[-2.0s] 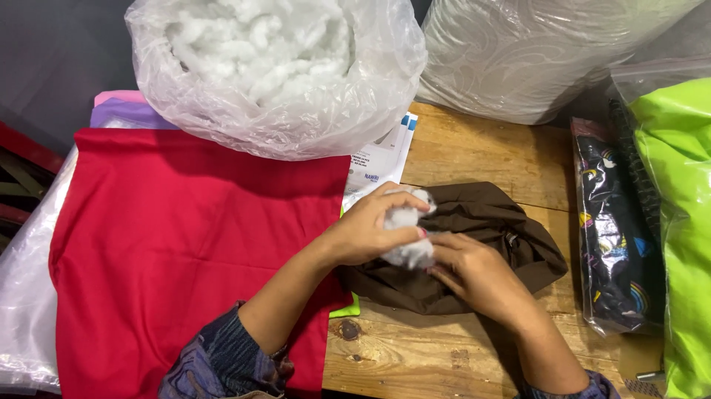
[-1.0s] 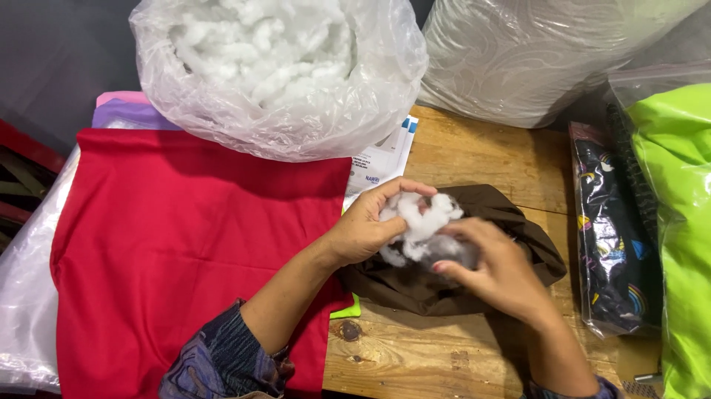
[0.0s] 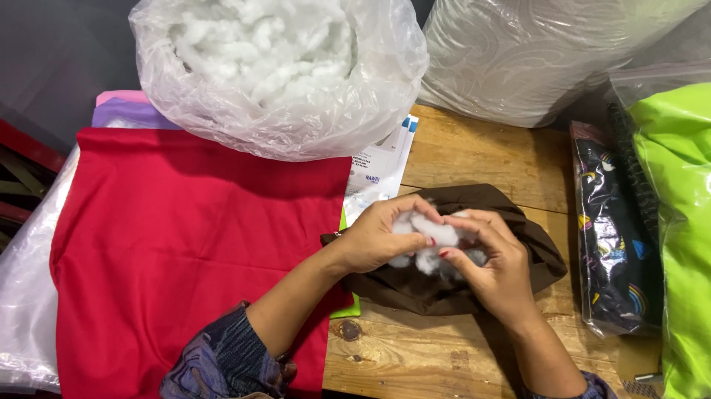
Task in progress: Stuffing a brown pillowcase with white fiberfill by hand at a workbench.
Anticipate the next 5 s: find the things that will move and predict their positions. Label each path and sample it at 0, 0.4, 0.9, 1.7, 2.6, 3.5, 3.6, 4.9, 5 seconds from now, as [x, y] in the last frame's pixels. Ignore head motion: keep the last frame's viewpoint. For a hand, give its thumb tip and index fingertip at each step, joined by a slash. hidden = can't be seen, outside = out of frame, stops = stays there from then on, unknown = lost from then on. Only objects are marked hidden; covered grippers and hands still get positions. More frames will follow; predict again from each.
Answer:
clump of white fiberfill: [433, 239] [442, 247] [418, 243] [422, 236] [433, 252] [440, 248] [444, 247] [432, 245] [435, 245]
left hand: [431, 242]/[440, 218] [426, 244]/[430, 231] [409, 204]/[411, 188] [407, 203]/[409, 187] [425, 236]/[439, 208] [420, 222]/[433, 194] [414, 213]/[425, 189] [411, 233]/[444, 201] [426, 239]/[450, 205]
right hand: [443, 251]/[449, 220] [509, 228]/[504, 227] [437, 257]/[437, 251] [453, 257]/[452, 249] [501, 223]/[507, 219] [488, 242]/[492, 237] [515, 238]/[519, 233] [432, 266]/[451, 225] [432, 264]/[446, 235]

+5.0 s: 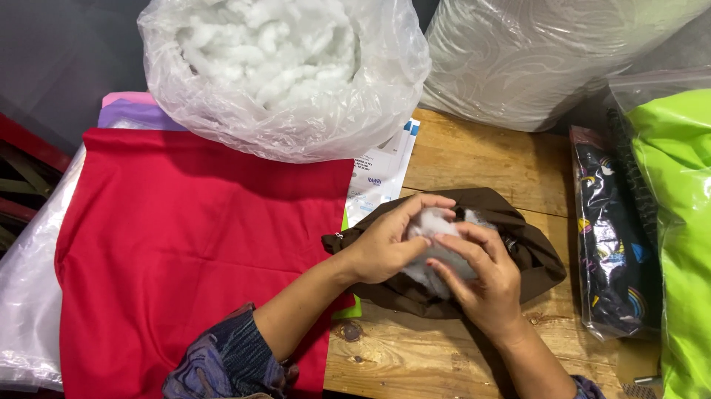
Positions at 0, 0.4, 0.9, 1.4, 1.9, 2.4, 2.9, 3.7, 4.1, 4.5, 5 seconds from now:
clump of white fiberfill: [435, 246] [441, 250] [443, 250] [446, 253] [446, 257] [451, 260] [433, 260] [447, 258] [428, 263] stops
left hand: [427, 240]/[451, 207] [427, 221]/[432, 210] [424, 226]/[440, 201] [428, 232]/[439, 211] [437, 240]/[444, 233] [436, 243]/[444, 227] [402, 263]/[399, 253] [430, 238]/[420, 233] [350, 146]/[350, 138] [268, 66]/[245, 23] [245, 21]/[242, 21]
right hand: [432, 265]/[447, 236] [495, 231]/[509, 217] [470, 255]/[473, 246] [516, 246]/[521, 235] [467, 253]/[463, 237] [492, 257]/[473, 242] [456, 258]/[444, 226] [480, 231]/[474, 219] [407, 187]/[397, 172] [292, 78]/[280, 29] [293, 22]/[295, 6]

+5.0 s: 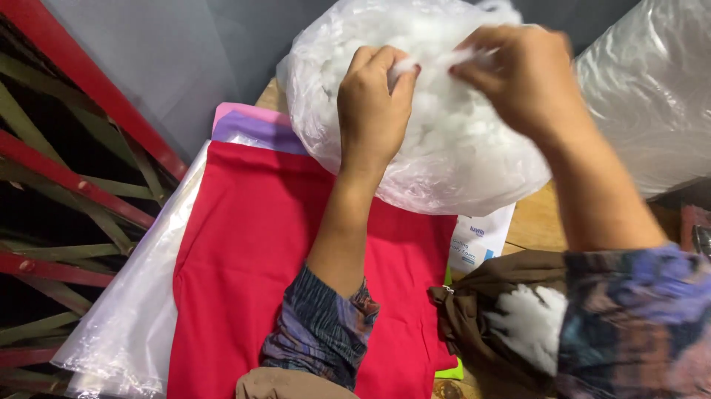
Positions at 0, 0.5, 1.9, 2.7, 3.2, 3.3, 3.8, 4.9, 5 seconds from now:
clump of white fiberfill: [435, 64] [458, 57] [519, 25] outside [551, 241] [544, 239] [572, 308] [536, 310] [535, 315]
left hand: [413, 69]/[408, 68] [454, 112]/[435, 35] [432, 118]/[436, 78] [567, 148]/[562, 179] [579, 223]/[564, 184] [578, 236]/[559, 192] [578, 305]/[597, 290] [528, 296]/[527, 291] [532, 308]/[537, 300]
right hand: [452, 71]/[459, 56] [481, 95]/[493, 26] [512, 24]/[547, 19] outside [547, 243]/[553, 208] [537, 247]/[547, 203] [593, 346]/[613, 284] [629, 332]/[623, 316] [582, 339]/[571, 323]

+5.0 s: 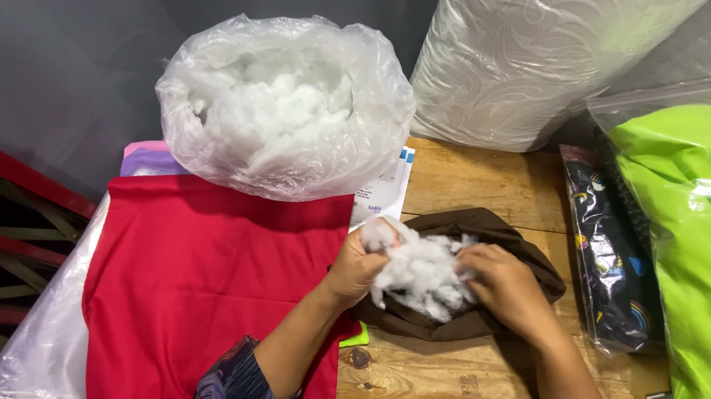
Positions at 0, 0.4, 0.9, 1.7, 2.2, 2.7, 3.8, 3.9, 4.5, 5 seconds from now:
clump of white fiberfill: [413, 266] [420, 272] [424, 272] [431, 269] [438, 265] [433, 262] [425, 272] [427, 273] [421, 264] [410, 261]
left hand: [397, 257]/[395, 249] [408, 269]/[418, 263] [403, 262]/[405, 258] [420, 294]/[431, 231] [412, 271]/[424, 226] [382, 233]/[382, 202] [422, 273]/[431, 245] [421, 272]/[426, 254] [389, 240]/[386, 225] [397, 257]/[403, 232]
right hand: [468, 280]/[457, 268] [454, 287]/[459, 245] [502, 254]/[503, 248] [434, 295]/[447, 257] [502, 259]/[505, 251] [533, 245]/[537, 243] [446, 282]/[446, 270] [455, 279]/[457, 271] [497, 261]/[491, 254] [461, 272]/[468, 250]

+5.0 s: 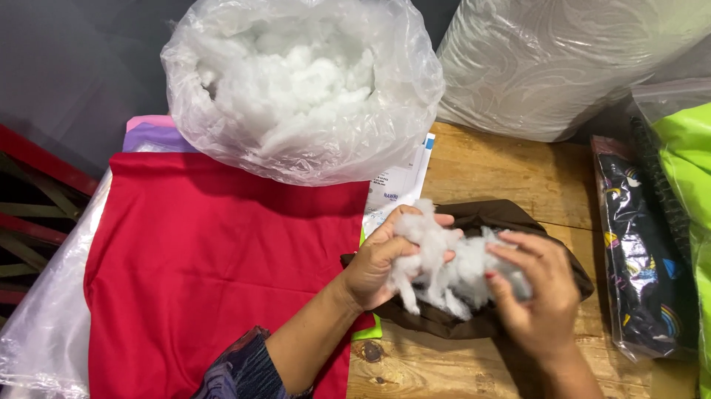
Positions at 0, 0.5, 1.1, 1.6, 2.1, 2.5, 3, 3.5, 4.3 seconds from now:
clump of white fiberfill: [433, 257] [440, 270] [444, 275] [445, 283] [437, 256] [438, 253] [446, 256] [441, 259] [464, 268]
left hand: [420, 252]/[427, 226] [423, 278]/[437, 248] [432, 289]/[426, 277] [434, 297]/[429, 296] [417, 251]/[426, 228] [414, 245]/[433, 220] [426, 243]/[411, 228] [413, 265]/[413, 236] [441, 277]/[439, 264]
right hand: [488, 270]/[497, 248] [484, 275]/[487, 268] [483, 276]/[497, 258] [491, 276]/[496, 263] [492, 281]/[483, 239] [429, 320]/[430, 294] [511, 269]/[518, 265] [494, 278]/[489, 273] [520, 266]/[517, 263]

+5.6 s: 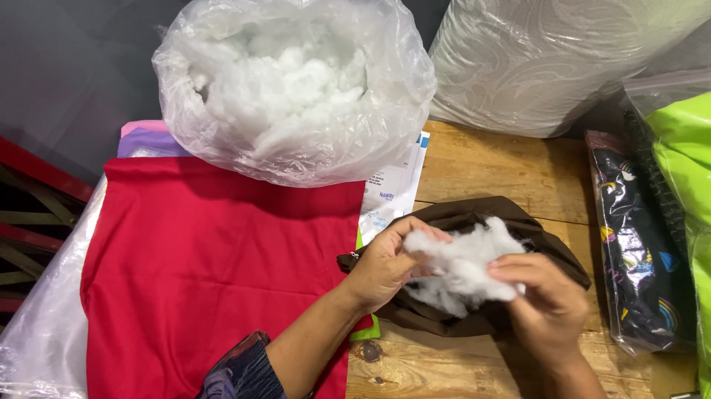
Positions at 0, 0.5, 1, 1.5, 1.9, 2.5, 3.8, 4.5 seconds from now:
clump of white fiberfill: [459, 266] [459, 260] [451, 263] [438, 260] [457, 269] [452, 265] [466, 258] [456, 259]
left hand: [436, 250]/[436, 242] [418, 245]/[421, 228] [417, 243]/[426, 233] [409, 241]/[429, 231] [425, 266]/[442, 264] [426, 253]/[447, 241] [423, 252]/[423, 203] [418, 253]/[439, 241]
right hand: [496, 281]/[495, 274] [584, 259]/[594, 258] [504, 269]/[489, 252] [451, 293]/[455, 275] [504, 274]/[489, 260] [497, 260]/[492, 235] [544, 250]/[550, 244] [474, 272]/[473, 259]

